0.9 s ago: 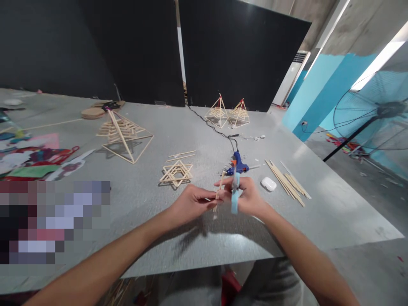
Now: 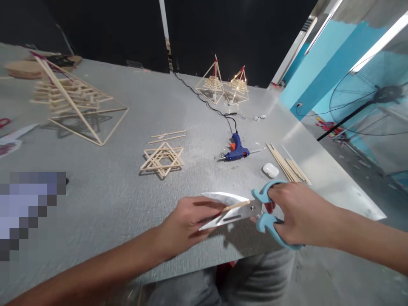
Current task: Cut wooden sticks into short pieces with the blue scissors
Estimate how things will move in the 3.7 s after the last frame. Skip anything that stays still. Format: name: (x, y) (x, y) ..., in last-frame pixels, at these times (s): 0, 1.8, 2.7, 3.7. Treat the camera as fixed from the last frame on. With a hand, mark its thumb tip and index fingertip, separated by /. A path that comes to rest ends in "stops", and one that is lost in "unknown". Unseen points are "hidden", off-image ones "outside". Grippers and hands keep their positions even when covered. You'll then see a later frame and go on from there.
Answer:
blue-handled scissors: (253, 208) (255, 219) stops
wooden stick: (235, 206) (243, 217) (244, 219) (247, 220)
left hand: (223, 223)/(229, 221) (217, 223)/(227, 224) (219, 225)/(227, 229) (225, 231)/(240, 228)
right hand: (265, 219)/(272, 215) (270, 226)/(255, 204) (267, 228)/(259, 213) (275, 231)/(268, 223)

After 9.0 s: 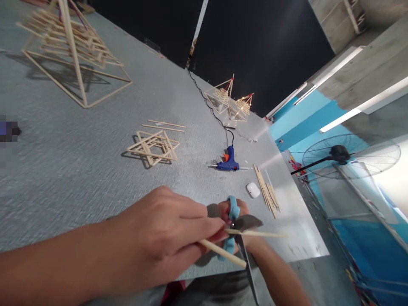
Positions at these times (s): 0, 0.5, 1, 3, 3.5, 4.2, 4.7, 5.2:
blue-handled scissors: (235, 228) (233, 226) (233, 225) (237, 229) (234, 226) (288, 205) (274, 189) (276, 195)
short wooden stick: (222, 253) (216, 232) hidden (195, 284) (191, 288) (209, 214) (207, 208) (215, 215)
wooden stick: (233, 232) (236, 230) hidden (235, 239) (235, 236) (228, 207) stops
left hand: (216, 231)/(220, 240) (221, 231)/(220, 253) unknown
right hand: (211, 237)/(227, 222) (207, 232)/(224, 219) (214, 232)/(231, 221) (212, 230)/(227, 224) (209, 230)/(225, 224) (260, 203)/(247, 202) (251, 189)/(239, 201) (251, 192)/(237, 205)

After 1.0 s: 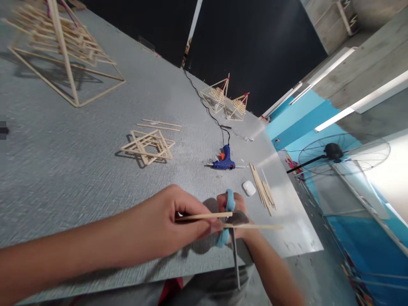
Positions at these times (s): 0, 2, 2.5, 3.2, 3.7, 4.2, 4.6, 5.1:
blue-handled scissors: (229, 223) (234, 227) (231, 224) (282, 202) (269, 187) (271, 192) (270, 189) (262, 185)
short wooden stick: hidden (191, 279) (187, 282) (205, 212) (204, 206) (212, 213) stops
wooden stick: hidden (230, 235) (230, 232) (224, 205) (224, 203) (223, 203) (222, 205) (223, 207)
right hand: (211, 230)/(227, 219) (208, 228)/(224, 223) (206, 229)/(222, 222) (256, 200)/(243, 199) (246, 187)/(236, 199) (246, 190)/(233, 203) (243, 190)/(236, 212) (243, 186)/(239, 206)

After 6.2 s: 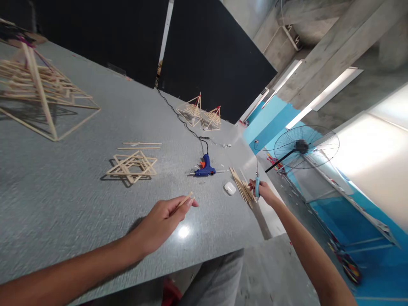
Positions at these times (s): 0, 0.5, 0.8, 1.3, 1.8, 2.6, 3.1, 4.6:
blue-handled scissors: (258, 179) (253, 178) (254, 180) (245, 180) (214, 204) (210, 208) hidden (216, 203)
short wooden stick: (184, 201) (184, 201) (185, 202) (182, 201) (169, 233) (166, 243) (167, 241) (167, 248)
wooden stick: hidden hidden hidden hidden (191, 208) (191, 216) (192, 216) (192, 221)
left hand: (194, 199)/(196, 208) (194, 200)/(195, 210) (195, 201)/(197, 212) (192, 199)/(197, 206) (185, 210)/(197, 205) (182, 216)/(196, 210) (183, 215)/(197, 212) (185, 220)/(192, 214)
right hand: (247, 178)/(249, 186) (244, 180)/(245, 186) (245, 184)/(253, 191) (230, 183)/(232, 184) (205, 203)/(203, 203) (206, 210)/(201, 207) unknown

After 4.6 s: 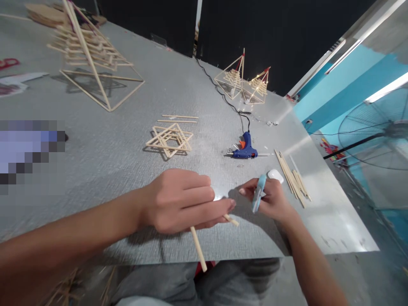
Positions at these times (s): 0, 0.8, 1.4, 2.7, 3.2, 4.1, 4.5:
blue-handled scissors: (258, 195) (256, 185) (256, 184) (260, 180) (257, 171) (253, 170) (296, 157)
short wooden stick: (198, 247) (196, 168) (196, 179) (199, 165) (194, 104) (214, 88) (231, 187)
wooden stick: (230, 219) (205, 168) (198, 178) (203, 163) (193, 138) (185, 116) (185, 116)
left hand: (221, 215)/(230, 209) (225, 177)/(196, 190) (226, 176)/(195, 190) (222, 161)/(197, 177) (197, 117)/(190, 116) (216, 98)/(206, 101) (242, 194)/(222, 198)
right hand: (246, 193)/(239, 194) (244, 188)/(247, 192) (244, 188)/(246, 192) (242, 181)/(246, 190) (243, 175)/(243, 182) (242, 176)/(246, 184) (283, 160)/(284, 168)

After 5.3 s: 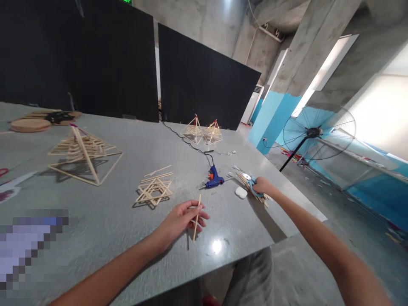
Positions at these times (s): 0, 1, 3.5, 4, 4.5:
blue-handled scissors: (249, 181) (211, 190) (215, 199) stops
short wooden stick: (197, 218) (189, 213) (198, 207) stops
long wooden stick: hidden (196, 186) (201, 196) stops
left hand: (206, 207)/(204, 209) (198, 196)/(200, 198) unknown
right hand: (249, 188)/(252, 185) (193, 198)/(196, 201) (196, 204)/(199, 207) stops

